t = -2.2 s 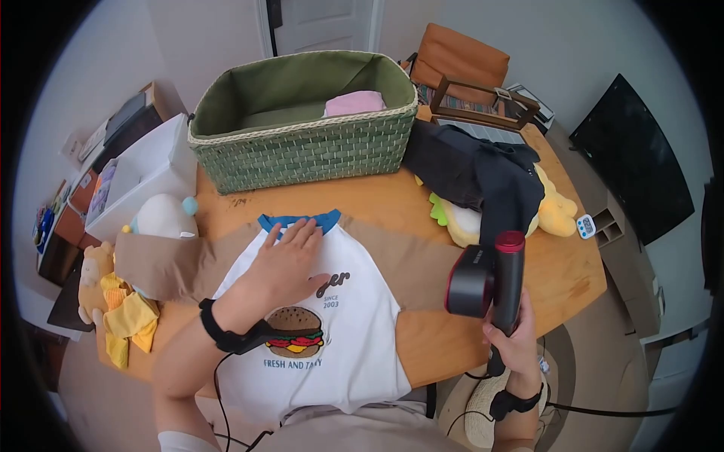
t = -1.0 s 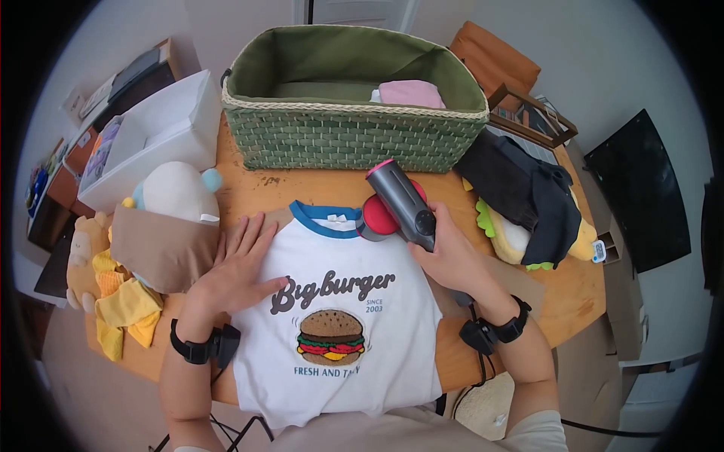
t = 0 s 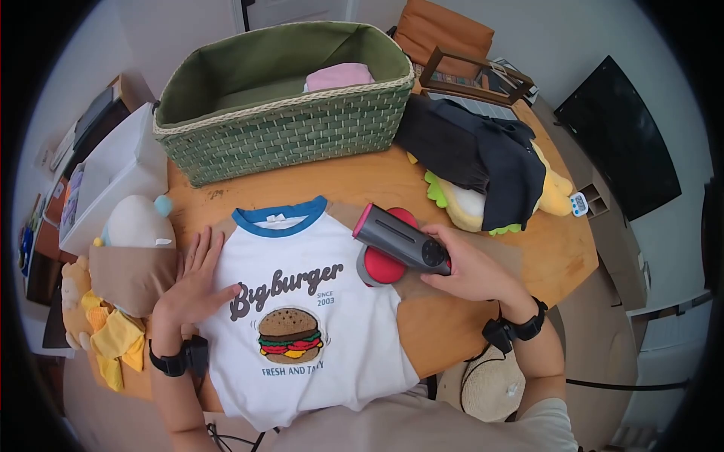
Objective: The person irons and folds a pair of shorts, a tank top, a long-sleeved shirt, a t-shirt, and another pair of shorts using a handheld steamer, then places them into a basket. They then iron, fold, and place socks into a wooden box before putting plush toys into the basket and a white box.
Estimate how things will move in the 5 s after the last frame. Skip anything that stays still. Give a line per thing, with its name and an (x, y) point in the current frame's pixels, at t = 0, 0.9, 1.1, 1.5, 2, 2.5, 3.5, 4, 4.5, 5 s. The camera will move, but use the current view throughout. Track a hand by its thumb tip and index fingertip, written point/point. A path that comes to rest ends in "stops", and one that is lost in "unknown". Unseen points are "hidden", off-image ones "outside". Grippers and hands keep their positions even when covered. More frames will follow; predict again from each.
gray and red handheld steamer: (398, 243) (518, 270) (534, 273) (550, 278) (516, 287) (493, 295) (491, 276) (475, 254) (364, 236) (348, 253)
long-sleeved burger print shirt: (293, 311) (293, 311) (293, 311) (293, 311) (293, 311) (287, 310) (296, 273) (285, 275) stops
left hand: (235, 292)/(216, 234) (233, 292)/(216, 235) (234, 293)/(217, 235) (233, 293)/(213, 236) (251, 251)/(243, 226) (329, 202)/(324, 195) (248, 323)/(219, 285) (227, 290)/(203, 259) (207, 276)/(192, 245) (204, 279)/(191, 247)
right hand: (426, 278)/(420, 232) (527, 301)/(529, 269) (540, 306)/(542, 278) (550, 312)/(559, 283) (502, 328)/(499, 301) (482, 338)/(473, 317) (483, 310)/(491, 278) (472, 283)/(486, 256) (377, 286)/(386, 235) (365, 303)/(371, 252)

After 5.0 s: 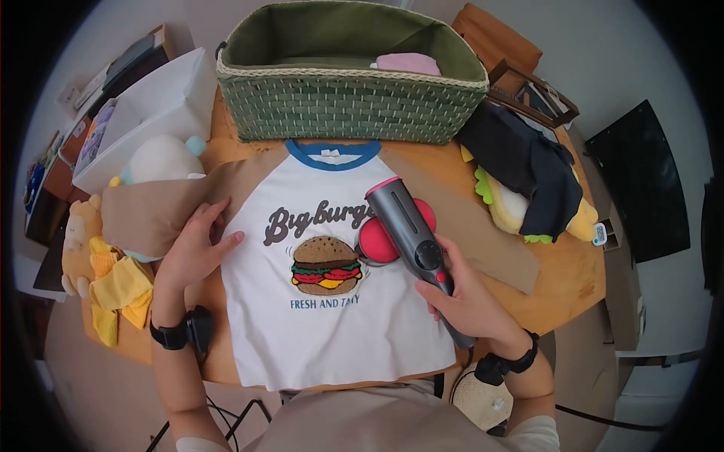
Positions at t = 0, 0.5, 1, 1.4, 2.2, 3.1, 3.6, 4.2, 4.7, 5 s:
gray and red handheld steamer: (407, 235) (420, 304) (456, 362) (518, 330) (559, 305) (438, 340) (450, 362) (519, 302) (475, 296) (446, 287)
long-sleeved burger print shirt: (328, 247) (328, 247) (328, 247) (328, 247) (325, 247) (339, 259) (338, 258) (336, 260) (334, 259) (340, 263)
left hand: (239, 237)/(228, 202) (239, 237)/(228, 200) (240, 238)/(229, 200) (240, 248)/(231, 202) (410, 369)/(418, 363) (344, 363)/(345, 317) (345, 395)/(369, 380) (417, 388)/(421, 381) (419, 382)/(426, 370) (391, 371)/(378, 364)
right hand: (418, 287)/(427, 239) (440, 354)/(445, 298) (477, 404)/(475, 354) (517, 373)/(531, 329) (542, 337)/(559, 308) (456, 388)/(460, 334) (469, 405)/(472, 352) (514, 351)/(533, 303) (482, 350)/(494, 294) (460, 338)/(473, 278)

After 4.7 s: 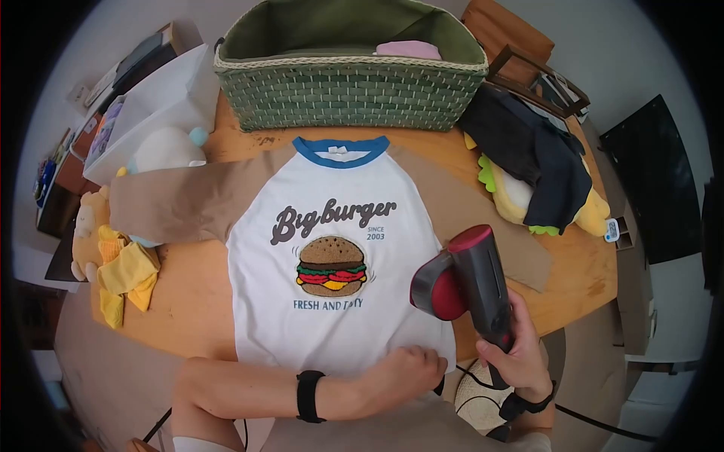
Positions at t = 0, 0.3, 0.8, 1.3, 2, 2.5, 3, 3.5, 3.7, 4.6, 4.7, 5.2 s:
gray and red handheld steamer: (473, 287) (441, 275) (431, 310) (428, 309) (453, 371) (415, 361) (468, 374) (464, 282) (412, 189) (293, 147) (291, 150) (271, 263)
left hand: (414, 375)/(421, 363) (380, 361)/(367, 352) (316, 314)/(290, 267) (318, 316)/(291, 270) (317, 314)/(289, 271) (316, 314)/(289, 271) (309, 318)/(287, 283) (319, 391)/(323, 367) (352, 404)/(370, 378) (358, 376)/(371, 349) (358, 375)/(368, 344) (303, 320)/(298, 275)
right hand: (477, 345)/(494, 286) (453, 330)/(470, 268) (458, 357)/(456, 300) (458, 357)/(458, 293) (490, 403)/(472, 353) (457, 391)/(433, 342) (502, 400)/(481, 358) (480, 346)/(485, 278) (432, 247)/(433, 188) (309, 184)/(312, 142) (303, 191)/(312, 148) (296, 355)/(308, 273)

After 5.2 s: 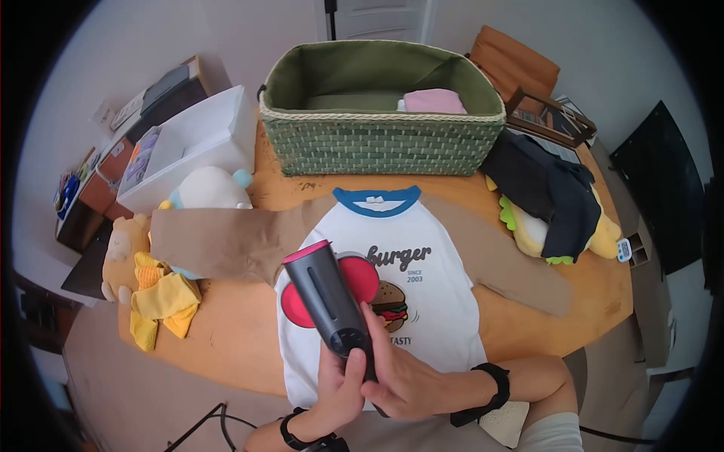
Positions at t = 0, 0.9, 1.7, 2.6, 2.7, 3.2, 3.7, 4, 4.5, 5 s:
gray and red handheld steamer: (329, 301) (260, 285) (425, 287) (518, 257) (522, 261) (522, 262) (588, 318) (551, 283) (442, 271) (326, 259)
long-sleeved burger print shirt: (377, 287) (364, 289) (484, 307) (514, 306) (514, 306) (514, 306) (482, 315) (481, 321) stops
blue and white plush toy: (209, 193) (209, 193) (209, 193) (206, 214) (207, 211) (200, 212) (201, 225) stops
left hand: (359, 349)/(351, 311) (259, 317)/(273, 292) (446, 327)/(439, 311) (256, 254)/(256, 253) (258, 234)/(257, 237) (284, 232)/(285, 222) (469, 226)/(464, 212) (443, 307)/(436, 296) (409, 404)/(447, 380) (417, 401)/(442, 387)
right hand: (352, 379)/(363, 309) (553, 294)/(558, 294) (501, 386)/(504, 368) (527, 308)/(510, 282) (532, 311)/(514, 287) (530, 314)/(514, 288) (580, 373)/(564, 372) (550, 344)/(537, 309) (475, 314)/(447, 298) (366, 294)/(346, 281)

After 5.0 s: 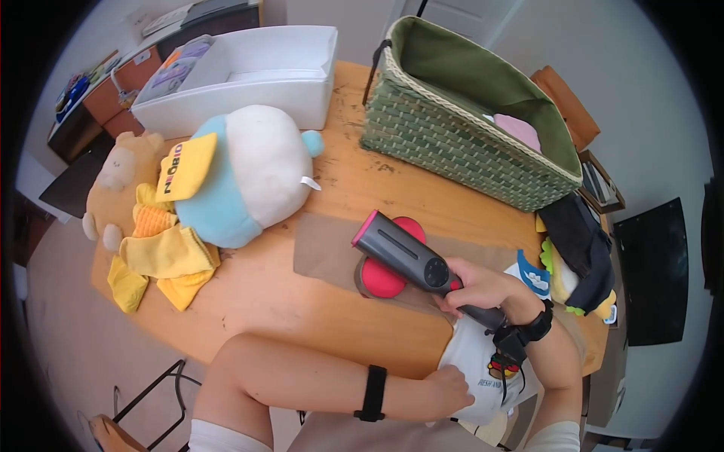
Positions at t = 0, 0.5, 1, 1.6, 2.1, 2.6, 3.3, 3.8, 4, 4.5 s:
gray and red handheld steamer: (403, 260) (327, 245) (558, 268) (572, 353) (569, 326) (549, 305) (514, 323) (484, 371) (481, 396) (502, 343)
long-sleeved burger print shirt: (501, 349) (501, 349) (501, 349) (500, 341) (503, 300) (503, 308) stops
left hand: (436, 411)/(460, 401) (438, 406)/(464, 400) (435, 410)/(470, 397) (502, 262)/(495, 237) (512, 224)/(512, 211) (466, 258)/(465, 240) (461, 255)/(460, 241) (451, 248)/(453, 238) (454, 252)/(454, 240) (394, 373)/(393, 357)
right hand: (443, 308)/(418, 288) (361, 291)/(348, 282) (552, 333)/(542, 297) (556, 390)/(551, 367) (543, 364)/(545, 337) (519, 339)/(516, 322) (489, 374)/(485, 342) (471, 418)/(466, 384) (476, 438)/(469, 406) (472, 389)/(471, 371)

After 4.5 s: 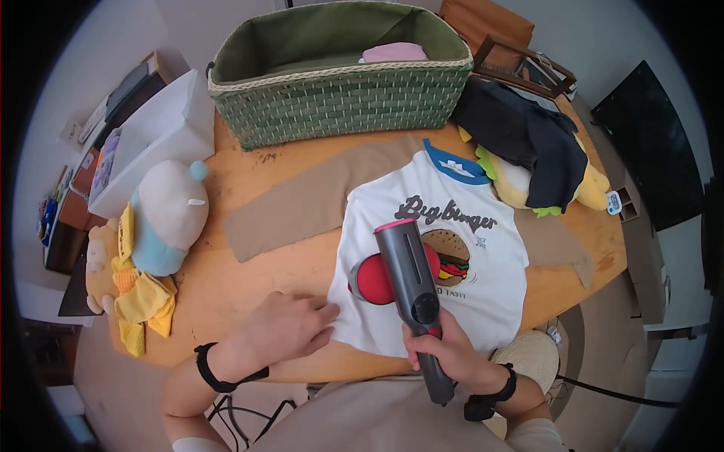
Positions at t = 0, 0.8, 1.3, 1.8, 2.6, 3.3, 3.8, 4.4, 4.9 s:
gray and red handheld steamer: (405, 282) (351, 347) (458, 339) (588, 269) (574, 229) (581, 242) stops
long-sleeved burger print shirt: (439, 240) (439, 240) (444, 244) (446, 247) (375, 248) (341, 259) (358, 294) (412, 294) (375, 292)
left hand: (328, 340)/(321, 325) (339, 211)/(360, 205) (344, 193)/(343, 167) (351, 201)/(343, 207) (232, 191)/(253, 170) (237, 279)/(222, 256) (199, 342)/(193, 332) (371, 319)/(398, 271) (264, 241)/(279, 226)
right hand: (405, 342)/(406, 321) (368, 396)/(357, 367) (471, 398)/(448, 355) (583, 313)/(573, 294) (567, 256)/(585, 242) (414, 363)/(413, 350) (449, 367)/(456, 356) (382, 343)/(422, 268) (484, 301)/(484, 292)

